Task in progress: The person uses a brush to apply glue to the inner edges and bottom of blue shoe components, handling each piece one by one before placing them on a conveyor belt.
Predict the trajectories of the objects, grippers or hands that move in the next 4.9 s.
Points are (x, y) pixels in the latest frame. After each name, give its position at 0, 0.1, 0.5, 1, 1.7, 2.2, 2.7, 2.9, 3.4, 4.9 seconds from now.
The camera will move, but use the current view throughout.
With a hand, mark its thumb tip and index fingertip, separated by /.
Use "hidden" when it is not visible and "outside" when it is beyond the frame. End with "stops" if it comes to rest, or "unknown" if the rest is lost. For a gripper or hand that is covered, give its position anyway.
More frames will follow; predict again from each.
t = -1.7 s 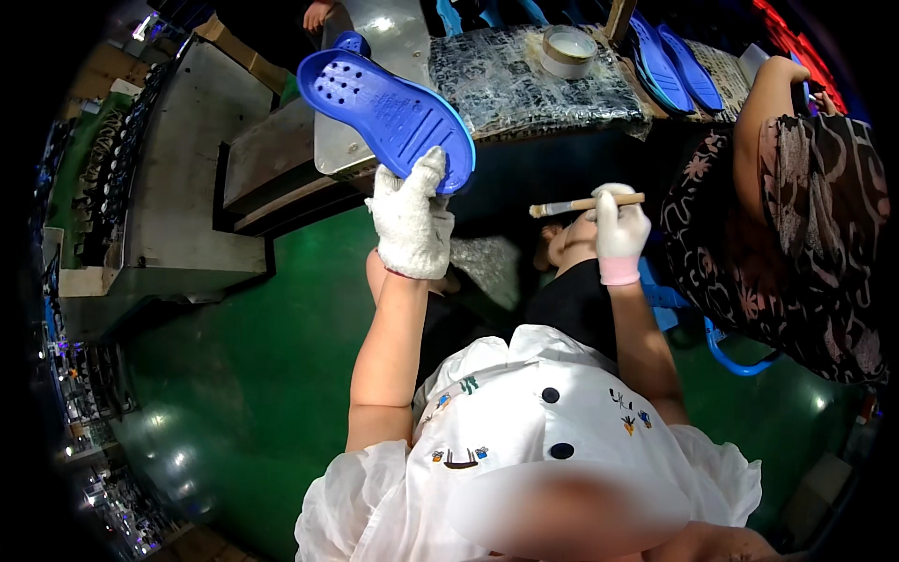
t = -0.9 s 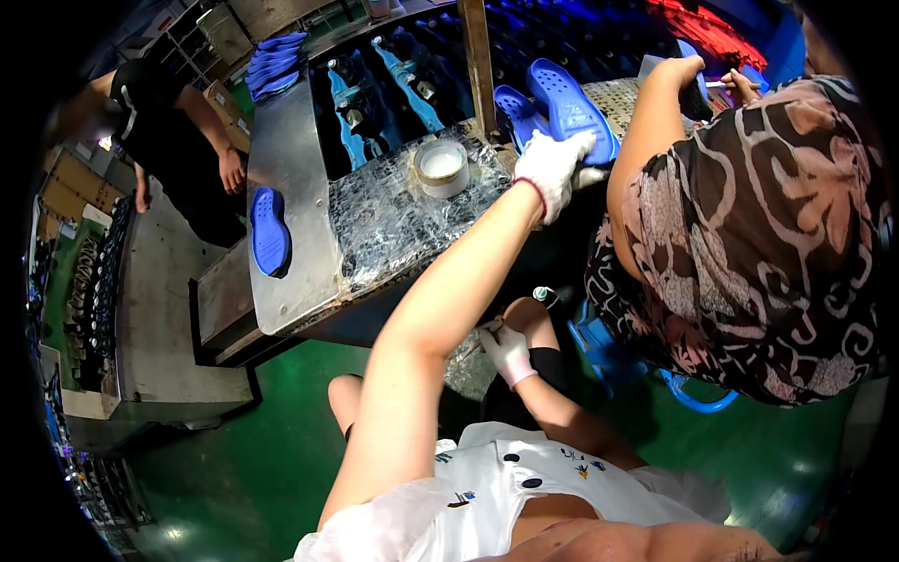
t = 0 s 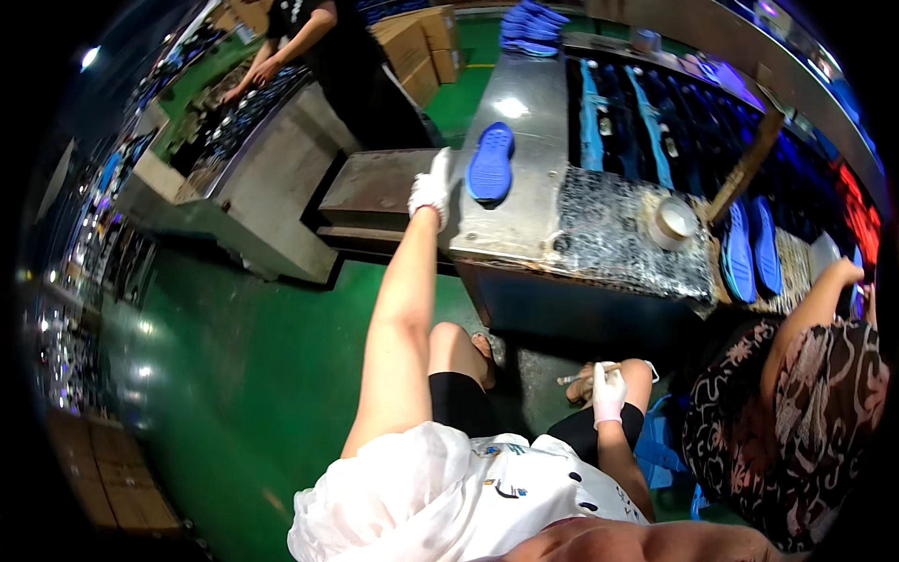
wooden-handled glue brush: (590, 374) (588, 373) (591, 372) (615, 353) (614, 369) (613, 376) (603, 375) (616, 368) (621, 373) (592, 370)
blue shoe sole: (490, 162) (490, 162) (440, 190) (400, 262) (500, 296) (497, 295) (501, 292) (504, 289) (624, 289) (745, 255)
left hand: (450, 153)/(433, 180) (469, 163)/(447, 184) (438, 203)/(438, 210) (462, 265)/(438, 254) (538, 316)/(500, 298) (535, 315)/(497, 296) (536, 316)/(495, 295) (539, 314)/(496, 292) (616, 317)/(602, 303) (519, 214)/(511, 206)
right hand: (595, 365)/(595, 369) (596, 364)/(596, 368) (599, 361)/(598, 364) (627, 351)/(626, 348) (614, 374)/(622, 367) (615, 375)/(621, 371) (607, 373)/(610, 370) (625, 370)/(623, 363) (620, 366)/(620, 365) (600, 363)/(595, 370)

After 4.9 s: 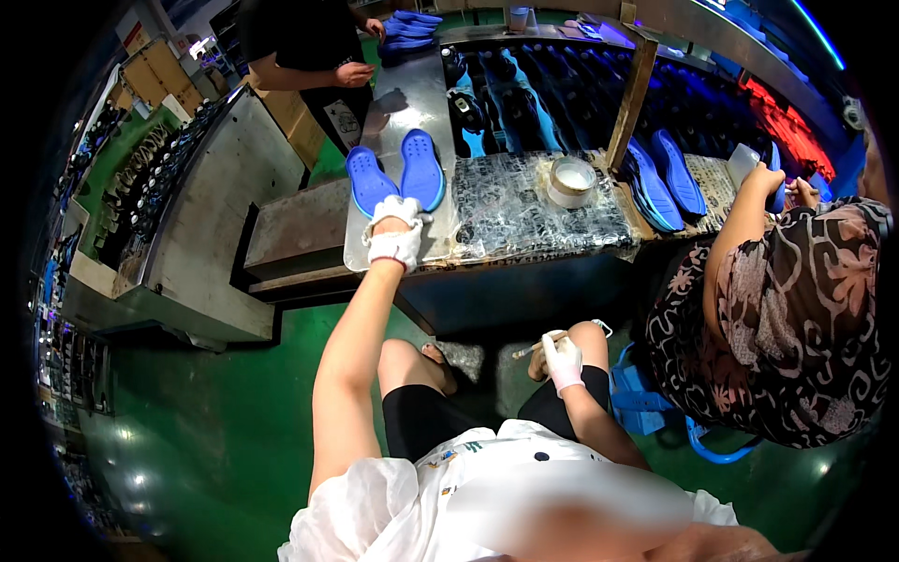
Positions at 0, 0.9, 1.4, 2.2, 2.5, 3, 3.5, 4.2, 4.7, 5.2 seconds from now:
wooden-handled glue brush: (539, 344) (579, 327) (549, 342) (548, 338) (547, 346) (544, 346) (538, 352) (550, 347) (538, 346) (538, 348)
blue shoe sole: (420, 170) (407, 262) (411, 276) (408, 276) (404, 279) (403, 280) (374, 256) (658, 192) (674, 172) (674, 172)
blue shoe sole: (371, 181) (371, 181) (371, 181) (371, 181) (371, 181) (371, 181) (371, 181) (371, 181) (371, 181) (371, 205)
left hand: (424, 217)/(415, 212) (463, 283)/(433, 268) (475, 296)/(425, 284) (471, 298)/(435, 284) (478, 298)/(428, 285) (472, 295)/(430, 284) (375, 278)/(404, 263) (681, 227)/(669, 222) (601, 217)/(597, 205) (365, 211)/(356, 230)
right hand: (545, 336)/(543, 344) (591, 326)/(590, 321) (555, 347)/(560, 336) (551, 343)/(555, 337) (550, 349)/(553, 344) (552, 347)/(554, 345) (553, 345)/(552, 347) (541, 342)/(543, 344) stops

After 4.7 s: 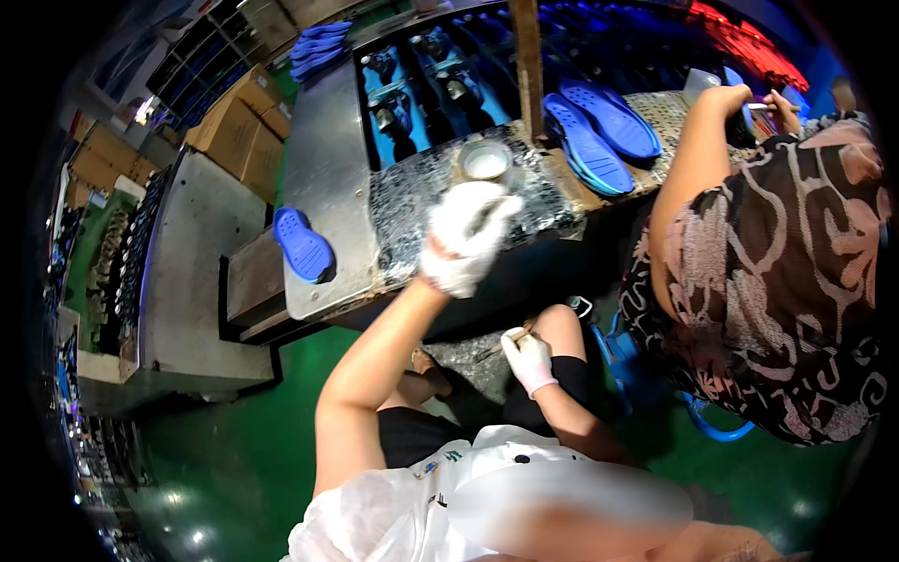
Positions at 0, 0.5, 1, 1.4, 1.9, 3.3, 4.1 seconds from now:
wooden-handled glue brush: (503, 344) (505, 345) (506, 330) (452, 371) (459, 384) (475, 362) hidden
blue shoe sole: (302, 244) (300, 250) (261, 331) (295, 363) (286, 382) (291, 381) (483, 315)
left hand: (512, 208)/(504, 195) (296, 256)/(300, 273) (304, 326)/(284, 329) (368, 349)/(324, 348) (364, 354)/(321, 350) (363, 350)/(326, 342) (521, 288)/(515, 284)
right hand: (504, 336)/(508, 337) (509, 335)/(510, 337) (518, 322)/(517, 318) (463, 373)/(458, 369) (469, 389)/(463, 386) (491, 363)/(480, 357) (508, 343)/(512, 338)

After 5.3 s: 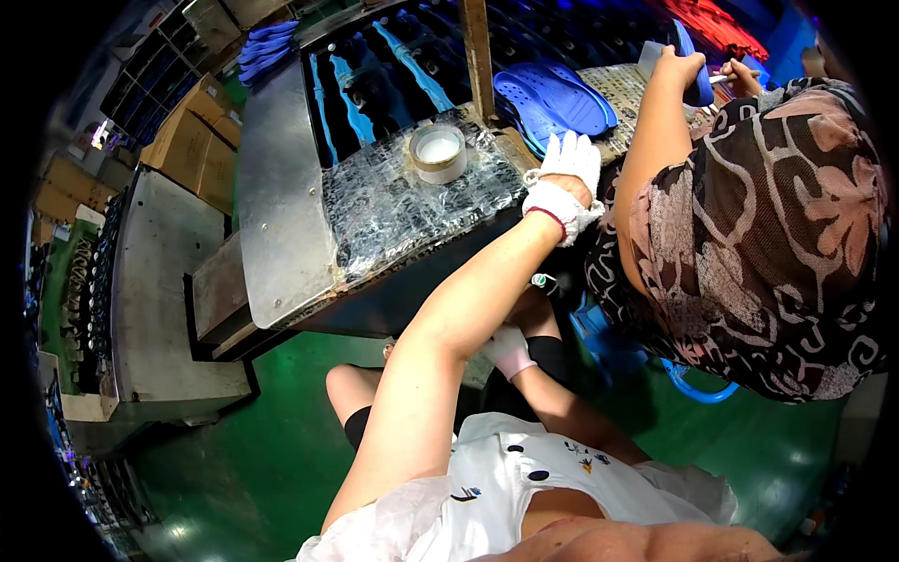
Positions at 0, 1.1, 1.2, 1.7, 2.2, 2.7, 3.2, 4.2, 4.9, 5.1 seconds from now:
wooden-handled glue brush: hidden outside outside outside (389, 538) (442, 127) (449, 129) (466, 136) (470, 163) (466, 258)
blue shoe sole: (538, 107) (395, 237) (395, 237) (395, 237) (395, 237) (395, 237) (395, 237) hidden hidden hidden
left hand: (600, 197)/(594, 149) (434, 360)/(436, 371) (434, 361)/(437, 371) (435, 356)/(440, 374) (438, 359)/(441, 374) (436, 357)/(438, 362) stops

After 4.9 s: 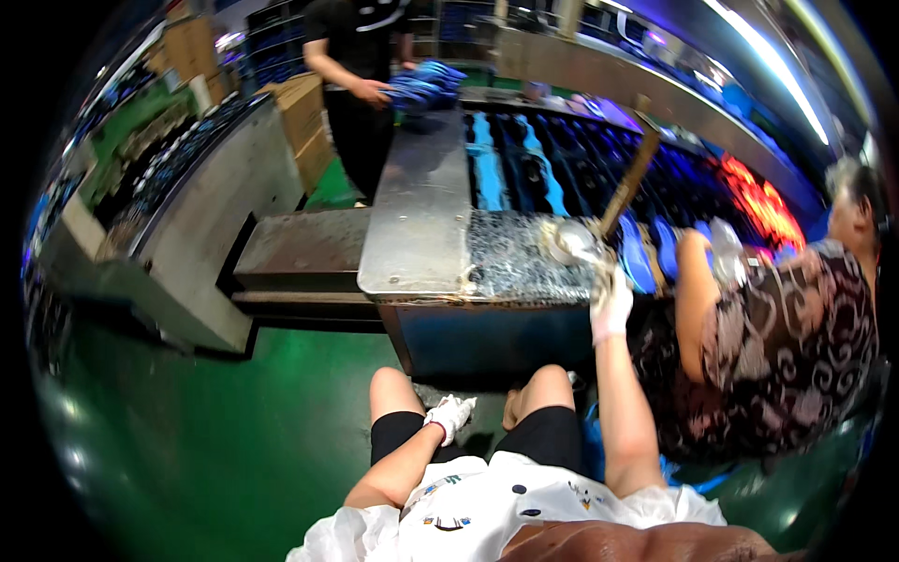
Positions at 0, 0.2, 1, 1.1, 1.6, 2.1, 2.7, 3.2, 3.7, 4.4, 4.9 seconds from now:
wooden-handled glue brush: (590, 257) (552, 325) (510, 369) (510, 368) (504, 368) (507, 375) (497, 376) (495, 374) (493, 378) (491, 379) (485, 377)
left hand: (476, 401)/(466, 409) (477, 401)/(468, 411) (483, 406)/(472, 419) (482, 406)/(471, 419) stops
right hand: (614, 266)/(604, 265) (575, 323)/(565, 324) (533, 363)/(524, 366) (533, 363)/(524, 366) (528, 363)/(519, 366) (522, 369)/(514, 371) (516, 370)/(509, 373) (503, 366)/(494, 373) (510, 370)/(503, 373) (507, 371)/(500, 372) (502, 369)/(494, 371)

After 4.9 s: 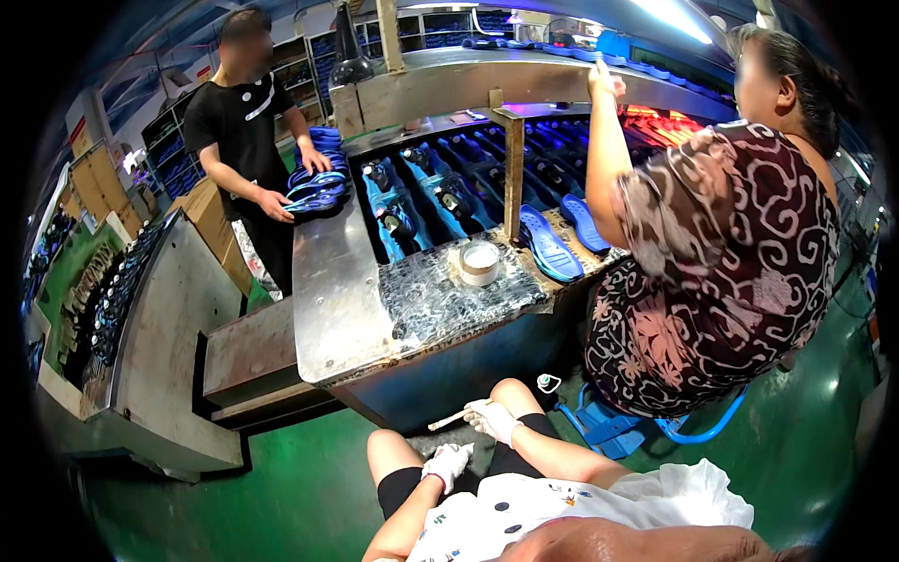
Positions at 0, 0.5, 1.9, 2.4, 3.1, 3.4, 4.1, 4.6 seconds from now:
wooden-handled glue brush: (458, 416) (464, 415) (464, 413) (480, 408) (487, 405) (486, 405) (520, 371) (480, 401)
blue shoe sole: hidden hidden (358, 272) (358, 272) (374, 324) (370, 339) (350, 363) (354, 372)
left hand: (472, 448)/(463, 455) (476, 446)/(469, 461) (442, 425)/(448, 445) (388, 312)/(351, 286) (384, 373)/(377, 363) (372, 355)/(376, 374) (401, 384)/(376, 378) (410, 393)/(378, 390)
right hand: (470, 402)/(464, 406) (480, 401)/(475, 404) (484, 399)/(479, 403) (495, 397)/(489, 401) (502, 393)/(496, 397) (502, 393)/(496, 397) (537, 363)/(529, 361) (489, 398)/(487, 394)

